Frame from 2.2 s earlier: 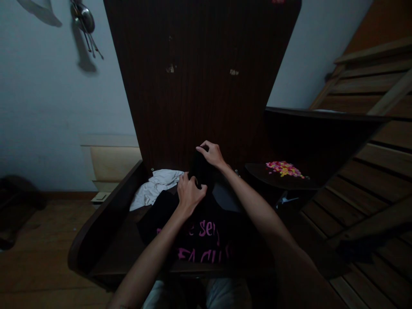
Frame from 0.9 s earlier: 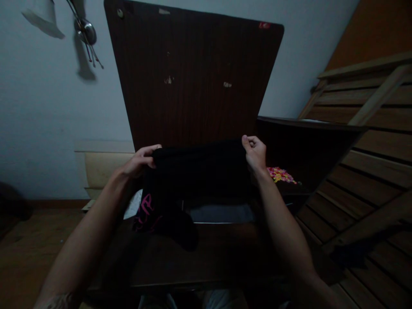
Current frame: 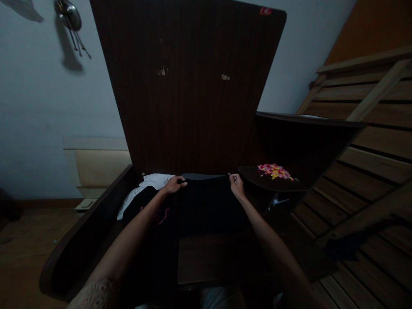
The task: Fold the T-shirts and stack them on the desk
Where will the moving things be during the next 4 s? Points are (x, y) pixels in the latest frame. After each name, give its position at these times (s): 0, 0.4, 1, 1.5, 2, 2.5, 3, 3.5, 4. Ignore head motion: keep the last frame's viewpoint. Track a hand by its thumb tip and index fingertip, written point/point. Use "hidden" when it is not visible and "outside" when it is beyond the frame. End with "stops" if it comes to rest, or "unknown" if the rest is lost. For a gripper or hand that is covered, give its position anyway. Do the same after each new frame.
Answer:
black T-shirt with pink lettering: (187, 211) (187, 211) (184, 212) (184, 210) (186, 211) (186, 206) (187, 206) (188, 200) (189, 203)
left hand: (188, 184)/(184, 185) (186, 182)/(187, 182) (177, 191)/(176, 190) (176, 188)/(174, 187) (169, 233)/(169, 216) (142, 195)/(151, 184) (143, 200)/(146, 195) (145, 182)/(143, 179) (138, 192)/(133, 188)
right hand: (230, 174)/(230, 178) (230, 177)/(230, 180) (225, 180)/(228, 186) (227, 188)/(230, 189) (225, 189)/(228, 186) (227, 189)/(230, 189) (227, 192)/(229, 195) (237, 192)/(238, 192) (238, 198)/(240, 196)

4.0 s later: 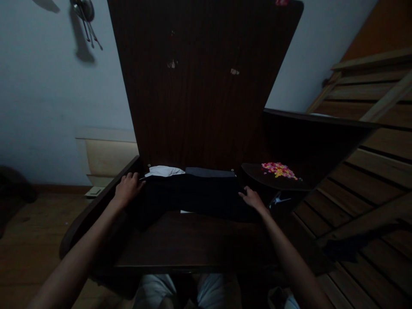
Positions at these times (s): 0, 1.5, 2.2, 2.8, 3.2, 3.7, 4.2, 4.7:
left hand: (145, 181)/(140, 177) (199, 233)/(206, 223) (199, 223)/(200, 212) (175, 215)/(173, 219) (146, 210)/(142, 211) (142, 221)/(137, 210) (142, 207)/(138, 198) (143, 198)/(139, 196)
right hand: (239, 194)/(241, 192) (245, 189)/(242, 189) (245, 186)/(241, 185) unknown

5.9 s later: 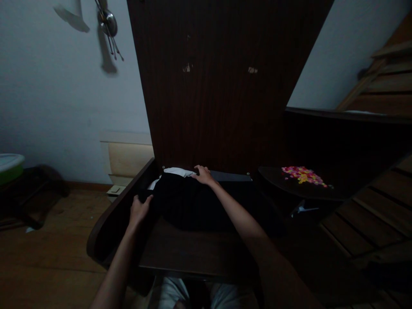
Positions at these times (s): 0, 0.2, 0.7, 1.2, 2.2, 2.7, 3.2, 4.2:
black T-shirt with pink lettering: (206, 206) (206, 206) (208, 205) (207, 206) (200, 202) stops
left hand: (150, 194)/(142, 192) (146, 199)/(139, 191) (170, 179)/(169, 179) (167, 177)/(165, 175) (149, 164)/(142, 162) unknown
right hand: (192, 176)/(193, 170) (205, 176)/(203, 172) (215, 186)/(217, 177) (214, 187)/(216, 180) (215, 187)/(215, 182) (216, 183)/(219, 184) (220, 183)/(220, 185) (227, 180)/(230, 183)

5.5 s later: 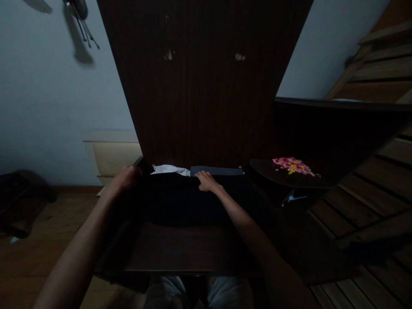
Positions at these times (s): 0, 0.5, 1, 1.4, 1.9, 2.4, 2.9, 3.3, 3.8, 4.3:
black T-shirt with pink lettering: (194, 201) (194, 201) (192, 198) (192, 198) (203, 201) (213, 196) (214, 198) (216, 198) stops
left hand: (133, 182)/(141, 179) (127, 183)/(134, 179) (136, 172)/(128, 176) (133, 166)/(126, 162) (176, 164)/(172, 154) (198, 165)/(196, 160) (188, 195)/(183, 190) (187, 221)/(189, 202) (186, 223)/(191, 202) unknown
right hand: (200, 186)/(194, 180) (200, 181)/(197, 181) (202, 180)/(206, 176) (205, 176)/(205, 175) (183, 175)/(183, 177) (217, 177)/(216, 174) (226, 189)/(230, 176) (231, 197)/(225, 183) (247, 200)/(239, 188) (245, 189)/(252, 186)

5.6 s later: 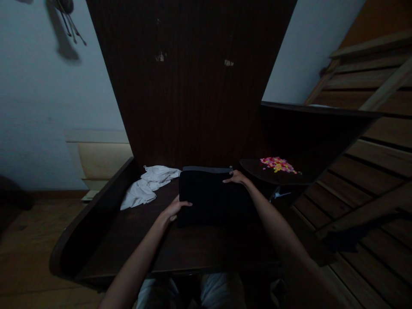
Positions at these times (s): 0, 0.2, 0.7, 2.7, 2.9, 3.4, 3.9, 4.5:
black T-shirt with pink lettering: (211, 198) (212, 198) (210, 191) (199, 204) stops
left hand: (192, 205)/(189, 195) (192, 205)/(189, 195) (186, 199)/(184, 188) (173, 184)/(178, 177) (174, 182)/(176, 180) (183, 174)/(179, 182) (182, 180)/(183, 179) (180, 178)/(176, 179)
right hand: (223, 183)/(227, 178) (226, 181)/(228, 176) (228, 172)/(231, 168) (226, 180)/(226, 181) (226, 179)/(227, 180) (222, 178)/(222, 178) unknown

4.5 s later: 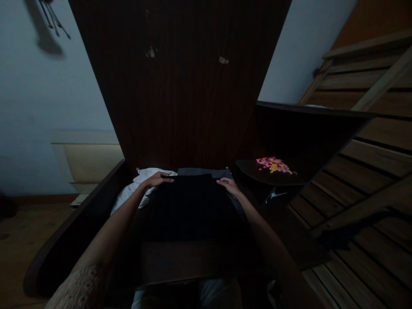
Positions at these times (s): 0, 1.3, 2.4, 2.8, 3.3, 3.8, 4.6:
black T-shirt with pink lettering: (194, 208) (196, 207) (194, 207) (191, 202) (186, 193) stops
left hand: (174, 180)/(171, 182) (181, 184)/(179, 181) (169, 201)/(168, 203) (160, 205)/(163, 191) (156, 200)/(152, 189) (154, 208)/(150, 198) (162, 220)/(163, 220)
right hand: (217, 181)/(219, 184) (216, 181)/(218, 182) (223, 204)/(218, 194) (224, 201)/(218, 191) (214, 189)/(211, 180) (226, 206)/(222, 186) (208, 202)/(209, 194)

